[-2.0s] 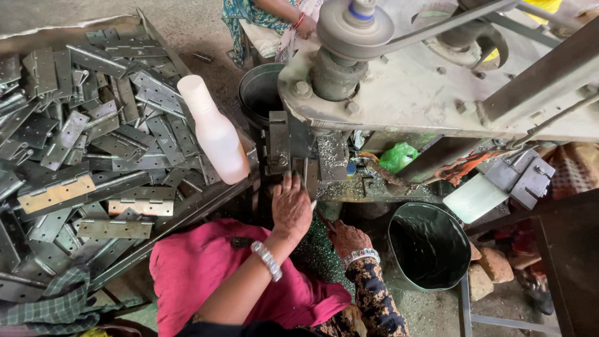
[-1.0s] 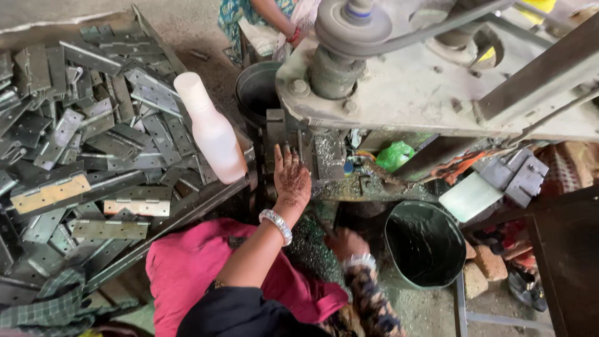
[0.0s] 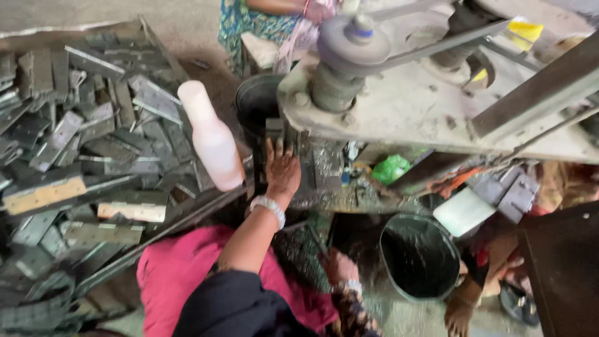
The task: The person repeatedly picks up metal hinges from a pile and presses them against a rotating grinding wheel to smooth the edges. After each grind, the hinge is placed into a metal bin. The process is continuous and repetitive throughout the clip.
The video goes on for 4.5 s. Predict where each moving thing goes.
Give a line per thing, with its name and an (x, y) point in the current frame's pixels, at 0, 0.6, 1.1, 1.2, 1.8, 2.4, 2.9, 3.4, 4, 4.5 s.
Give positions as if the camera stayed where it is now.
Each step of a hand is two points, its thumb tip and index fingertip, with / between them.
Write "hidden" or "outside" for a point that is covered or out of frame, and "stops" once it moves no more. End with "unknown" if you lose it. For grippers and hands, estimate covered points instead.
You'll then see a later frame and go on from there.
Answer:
dark steel hinge: (288, 143) (285, 147) (305, 165) (299, 170) (289, 167) (286, 162) (285, 147) hidden hidden hidden
dark steel hinge: hidden hidden hidden hidden hidden hidden hidden hidden (184, 148) (200, 214)
left hand: (296, 164)/(292, 159) (293, 169)/(290, 157) (313, 185)/(313, 178) (309, 185)/(304, 173) (305, 195)/(291, 177) (298, 184)/(290, 171) (288, 169)/(284, 160) (275, 202)/(271, 189) (193, 162)/(192, 157) (202, 186)/(213, 177)

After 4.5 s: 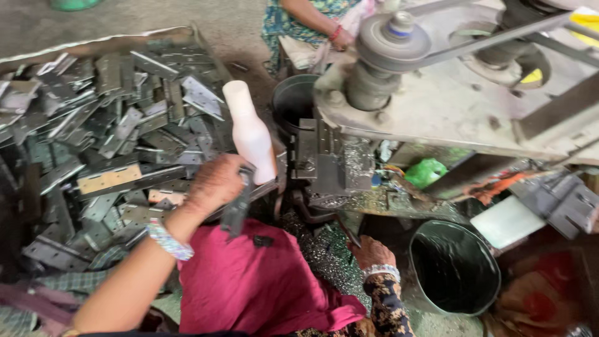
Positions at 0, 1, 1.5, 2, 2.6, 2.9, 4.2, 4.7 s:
dark steel hinge: (237, 204) (328, 156) (324, 151) (324, 157) (326, 155) (326, 149) (322, 143) (329, 171)
left hand: (239, 178)/(249, 170) (331, 182)/(330, 162) (327, 177)/(323, 156) (333, 183)/(324, 166) (335, 181)/(326, 167) (328, 182)/(326, 168) (326, 160)/(323, 154) (335, 191)/(323, 169)
right hand: (349, 244)/(363, 246) (349, 244)/(362, 244) (348, 243)/(360, 243) (350, 246)/(361, 247) (350, 254)/(357, 262) (351, 252)/(363, 259) (345, 254)/(358, 257) (347, 241)/(361, 242)

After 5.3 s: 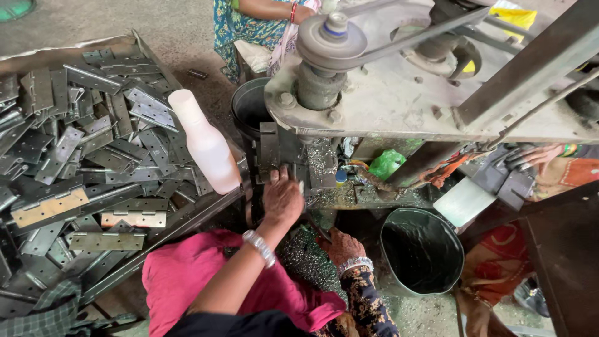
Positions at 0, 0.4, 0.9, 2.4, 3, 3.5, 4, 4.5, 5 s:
metal machine lever handle: (321, 231) (322, 236) (318, 241) (328, 246) (332, 238) (331, 240) (326, 235) (326, 229) (324, 241)
dark steel hinge: (292, 173) (292, 163) (290, 160) hidden hidden hidden hidden hidden hidden
shiny steel hinge: (133, 218) (133, 218) (133, 218) (133, 218) (138, 214) (136, 201) (257, 176) (293, 178) (289, 162)
left hand: (301, 187)/(291, 183) (304, 190)/(294, 176) (298, 191)/(292, 179) (294, 183)/(287, 169) (165, 216)/(167, 189) (154, 205)/(145, 191) (249, 192)/(260, 177) (307, 198)/(296, 181) (300, 189)/(295, 178)
right hand: (316, 241)/(330, 238) (322, 248)/(330, 255) (318, 249)/(329, 250) (326, 252)/(335, 252) (331, 249)/(342, 249) (327, 248)/(339, 249) (325, 245)/(337, 246) (324, 238)/(339, 239) (323, 248)/(337, 250)

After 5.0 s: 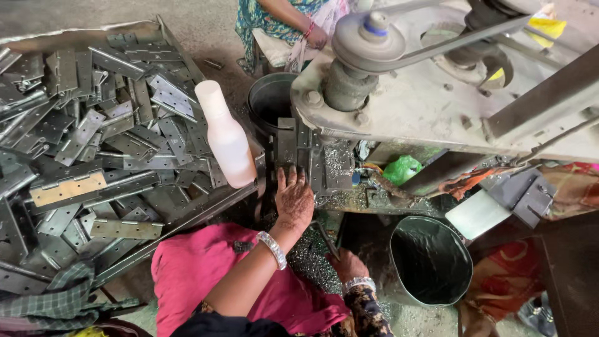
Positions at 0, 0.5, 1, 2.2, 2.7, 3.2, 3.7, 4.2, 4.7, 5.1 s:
shiny steel hinge: (303, 163) (302, 151) (302, 145) (308, 182) (305, 171) (305, 166) (303, 159) (304, 154) (304, 145) (299, 142)
left hand: (310, 190)/(305, 179) (307, 182)/(304, 170) (303, 162)/(301, 153) (315, 194)/(303, 176) (315, 196)/(303, 193) (308, 190)/(304, 183) (307, 189)/(303, 182) (307, 185)/(303, 176) (311, 170)/(308, 164) (303, 163)/(301, 152)

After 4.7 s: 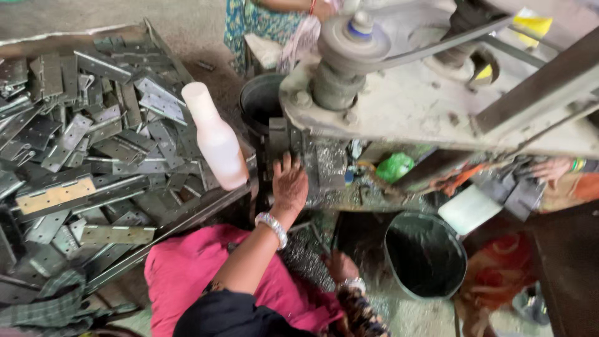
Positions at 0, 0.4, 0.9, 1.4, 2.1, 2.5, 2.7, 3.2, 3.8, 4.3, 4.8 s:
dark steel hinge: hidden hidden hidden (186, 182) (166, 191) (237, 213) (267, 209) (297, 210) (296, 178) (296, 170) (295, 161)
left hand: (303, 175)/(300, 168) (295, 168)/(293, 157) (301, 168)/(298, 155) (216, 188)/(197, 177) (181, 191)/(160, 182) (221, 202)/(217, 173) (261, 207)/(255, 184) (289, 200)/(288, 188) (306, 206)/(295, 190) (302, 193)/(297, 180) (297, 188)/(294, 180)
right hand: (318, 252)/(329, 253) (319, 253)/(332, 254) (324, 263)/(336, 264) (327, 248)/(340, 253) (323, 242)/(333, 231) (249, 236)/(256, 198) (265, 236)/(280, 200) (325, 212)/(319, 199) (320, 251)/(330, 243) (319, 260)/(329, 264) (320, 260)/(332, 262)

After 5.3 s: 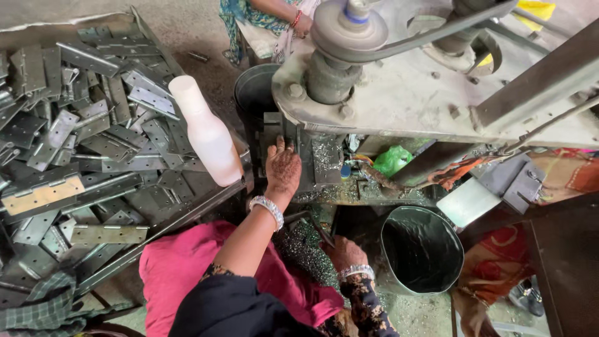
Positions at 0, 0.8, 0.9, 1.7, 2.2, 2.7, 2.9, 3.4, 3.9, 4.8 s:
metal machine lever handle: (324, 234) (324, 232) (323, 232) (321, 245) (322, 239) (320, 245) (321, 249) (327, 239) stops
dark steel hinge: (292, 140) (302, 189) (309, 166) (293, 161) (293, 152) (292, 149) (289, 144) hidden hidden hidden
gray steel hinge: hidden hidden hidden hidden hidden hidden hidden hidden (181, 158) (156, 188)
left hand: (292, 159)/(289, 152) (304, 195)/(305, 188) (319, 176)/(321, 165) (306, 192)/(295, 173) (300, 182)/(294, 171) (296, 173)/(293, 168) (293, 161)/(291, 153) (206, 178)/(192, 170) (201, 155)/(180, 156) (171, 193)/(152, 185)
right hand: (323, 246)/(335, 248) (318, 239)/(335, 235) (319, 238)/(336, 237) (317, 254)/(330, 256) (319, 249)/(331, 250) (320, 257)/(331, 256) (323, 258)/(333, 259) (328, 247)/(341, 247) stops

